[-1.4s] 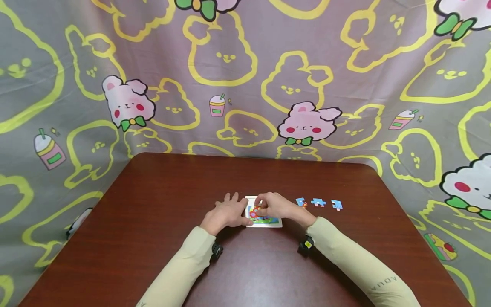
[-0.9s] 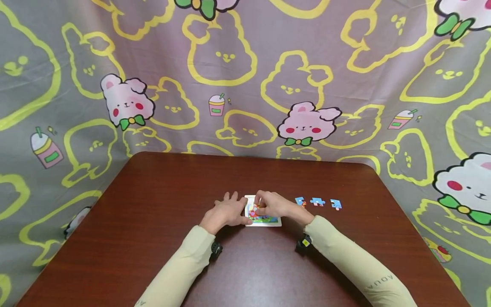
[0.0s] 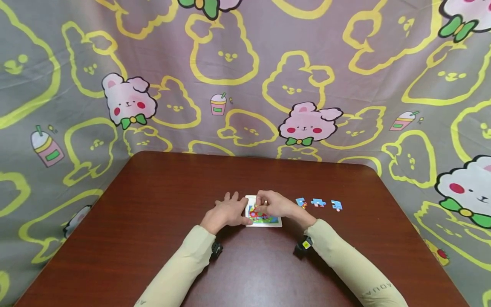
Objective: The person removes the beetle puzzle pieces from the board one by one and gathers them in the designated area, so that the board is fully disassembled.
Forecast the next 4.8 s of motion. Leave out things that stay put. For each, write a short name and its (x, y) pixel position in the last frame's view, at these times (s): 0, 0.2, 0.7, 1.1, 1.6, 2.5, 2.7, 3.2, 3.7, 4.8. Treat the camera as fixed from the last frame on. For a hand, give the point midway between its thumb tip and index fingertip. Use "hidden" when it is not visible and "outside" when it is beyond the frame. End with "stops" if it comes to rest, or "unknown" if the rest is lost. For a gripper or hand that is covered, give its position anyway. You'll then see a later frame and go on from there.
blue, yellow and red puzzle piece: (253, 210) (253, 209) (255, 210) (267, 207) (291, 209) (306, 219) stops
right hand: (257, 210) (256, 214) (256, 212) (269, 209) (293, 211) (309, 221) (309, 220) (309, 217) (306, 215) (270, 210)

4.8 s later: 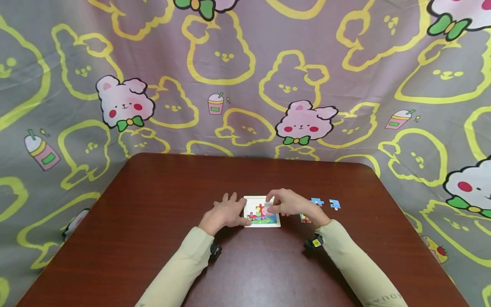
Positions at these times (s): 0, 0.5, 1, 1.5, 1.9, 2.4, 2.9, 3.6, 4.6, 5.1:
red and yellow puzzle piece: (261, 211) (261, 211) (261, 210) (261, 210) (261, 210) (261, 209) (260, 207) (280, 200) (315, 212) (321, 218)
right hand: (267, 208) (262, 211) (261, 212) (261, 212) (262, 211) (261, 211) (258, 207) (279, 199) (315, 211) (321, 217)

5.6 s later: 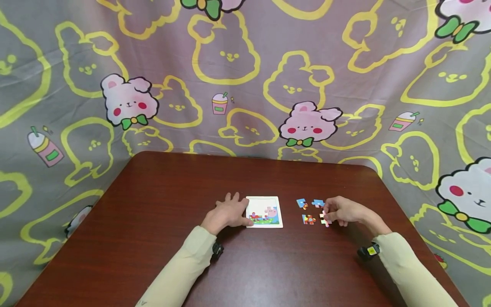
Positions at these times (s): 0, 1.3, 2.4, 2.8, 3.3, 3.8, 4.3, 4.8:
right hand: (326, 217) (304, 207) (276, 213) (275, 213) (273, 211) (273, 213) (276, 215) (276, 216)

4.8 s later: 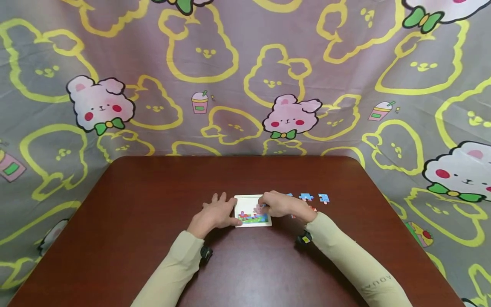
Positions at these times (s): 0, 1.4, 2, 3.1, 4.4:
pink puzzle piece: (259, 209) (307, 197) (321, 203) (329, 210) (330, 204)
right hand: (263, 212) (307, 199) (320, 204) (329, 208) (299, 188)

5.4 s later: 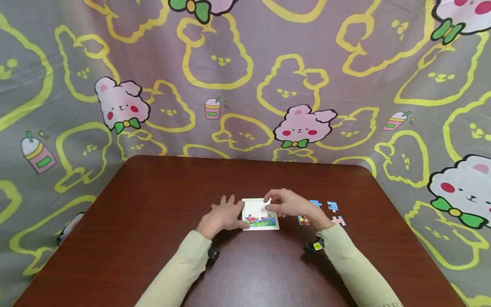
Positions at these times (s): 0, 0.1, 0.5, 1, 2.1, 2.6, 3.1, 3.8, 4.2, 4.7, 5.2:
green and red corner puzzle piece: (250, 222) (250, 222) (250, 222) (250, 222) (250, 222) (250, 221) (253, 218) (274, 222) (286, 221) (292, 224) (302, 231)
right hand: (265, 208) (262, 210) (255, 219) (254, 225) (255, 223) (255, 223) (257, 218) (278, 220) (290, 221) (295, 223) (303, 228)

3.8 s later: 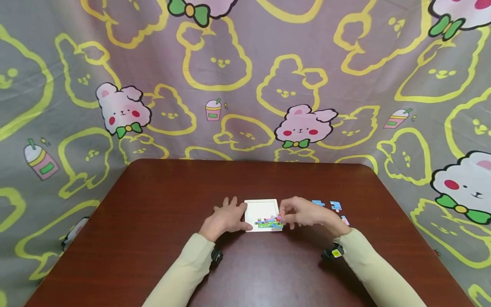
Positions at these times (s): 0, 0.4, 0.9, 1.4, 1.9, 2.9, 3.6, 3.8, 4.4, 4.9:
green and red corner puzzle piece: (277, 223) (289, 222) (295, 225) (305, 232) (311, 237) stops
right hand: (281, 221) (293, 222) (298, 224) (306, 228) (313, 235) (313, 233) (292, 218) (285, 218) (272, 220) (266, 225)

